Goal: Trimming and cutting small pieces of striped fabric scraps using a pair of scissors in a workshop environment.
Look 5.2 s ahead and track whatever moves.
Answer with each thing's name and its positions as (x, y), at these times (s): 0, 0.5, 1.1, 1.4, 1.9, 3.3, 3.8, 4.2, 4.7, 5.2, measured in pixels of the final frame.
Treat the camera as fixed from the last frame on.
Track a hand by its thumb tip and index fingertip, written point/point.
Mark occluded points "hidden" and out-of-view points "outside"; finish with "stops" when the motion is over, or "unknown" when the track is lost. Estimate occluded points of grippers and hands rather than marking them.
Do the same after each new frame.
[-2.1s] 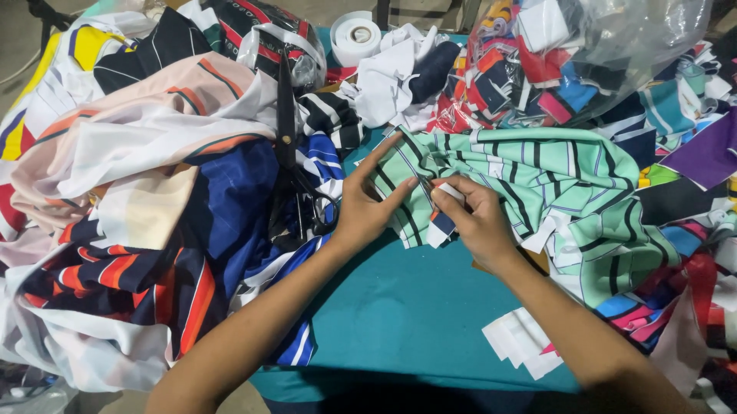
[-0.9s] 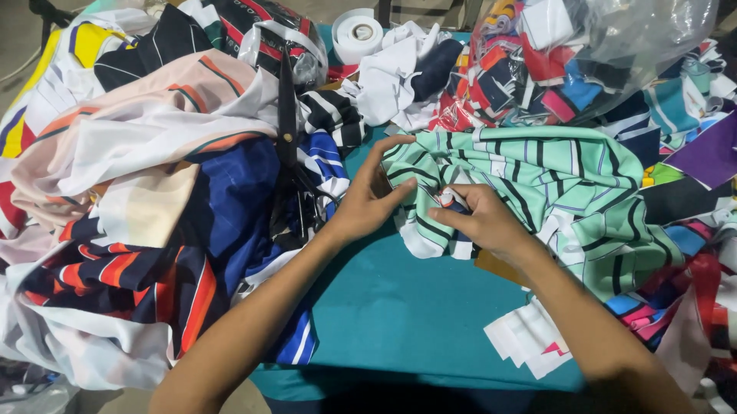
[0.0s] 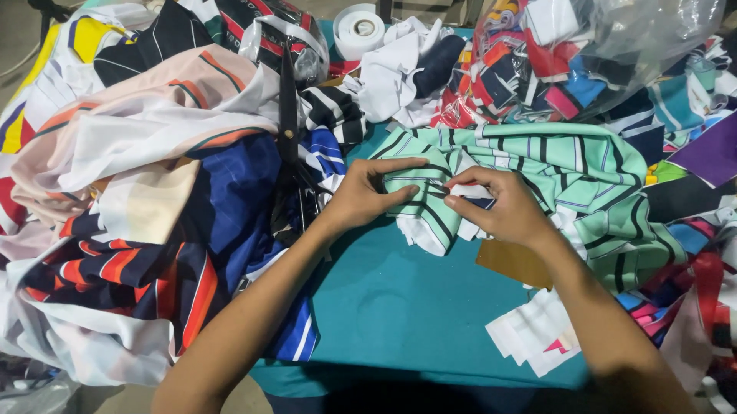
left hand: (418, 193)/(429, 160) (418, 192)/(427, 182) (419, 195)/(431, 175) (426, 208)/(439, 179) (427, 214)/(441, 187) (429, 216)/(443, 186) (431, 219)/(445, 186) (435, 220)/(449, 185) (434, 221)/(449, 185) (427, 214)/(440, 165)
right hand: (448, 198)/(445, 185) (451, 204)/(447, 193) (452, 197)/(448, 188) (449, 202)/(444, 195) (447, 208)/(443, 203) (441, 207)/(441, 206) (440, 207)/(443, 209) (441, 208)/(448, 213) (440, 208)/(446, 215) (443, 205)/(448, 209)

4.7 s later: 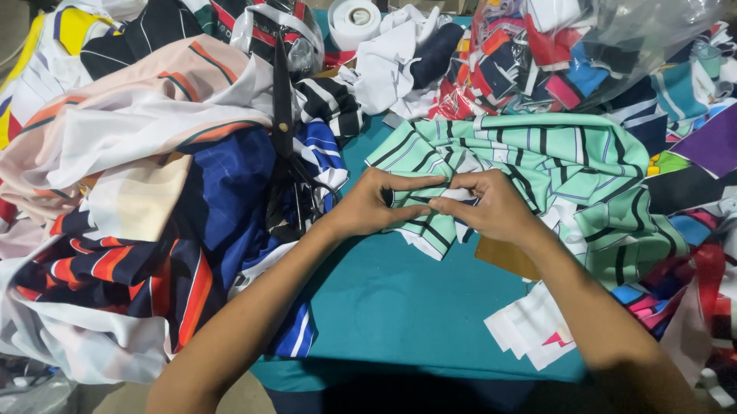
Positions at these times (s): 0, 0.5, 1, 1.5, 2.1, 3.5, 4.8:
small snips wrapped in white and navy cloth: (455, 195) (456, 191) (461, 177) (464, 178) (460, 189) stops
left hand: (432, 215)/(447, 178) (425, 207)/(438, 157) (403, 170)/(405, 167) (410, 180)/(420, 158) (418, 202)/(435, 174) (420, 204)/(439, 176) (416, 198)/(439, 174)
right hand: (439, 201)/(445, 209) (442, 198)/(446, 202) (445, 183)/(444, 180) (445, 183)/(445, 175) (442, 198)/(445, 195) (443, 200)/(447, 202) (445, 198)/(449, 202)

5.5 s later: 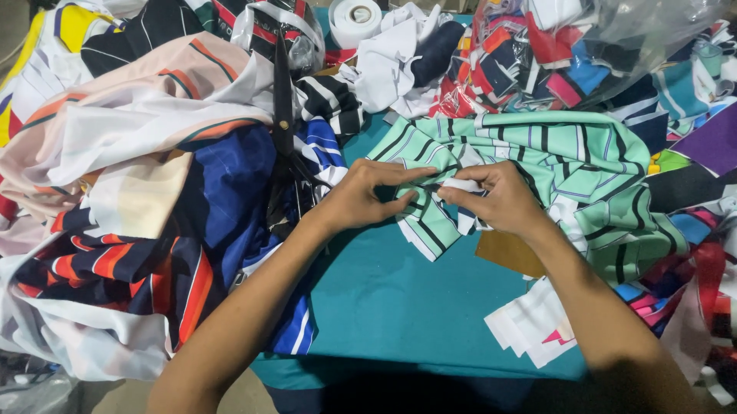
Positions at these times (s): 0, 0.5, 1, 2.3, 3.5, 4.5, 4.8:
left hand: (415, 194)/(438, 169) (416, 196)/(439, 172) (417, 197)/(441, 172) (419, 201)/(442, 171) (419, 210)/(440, 169) stops

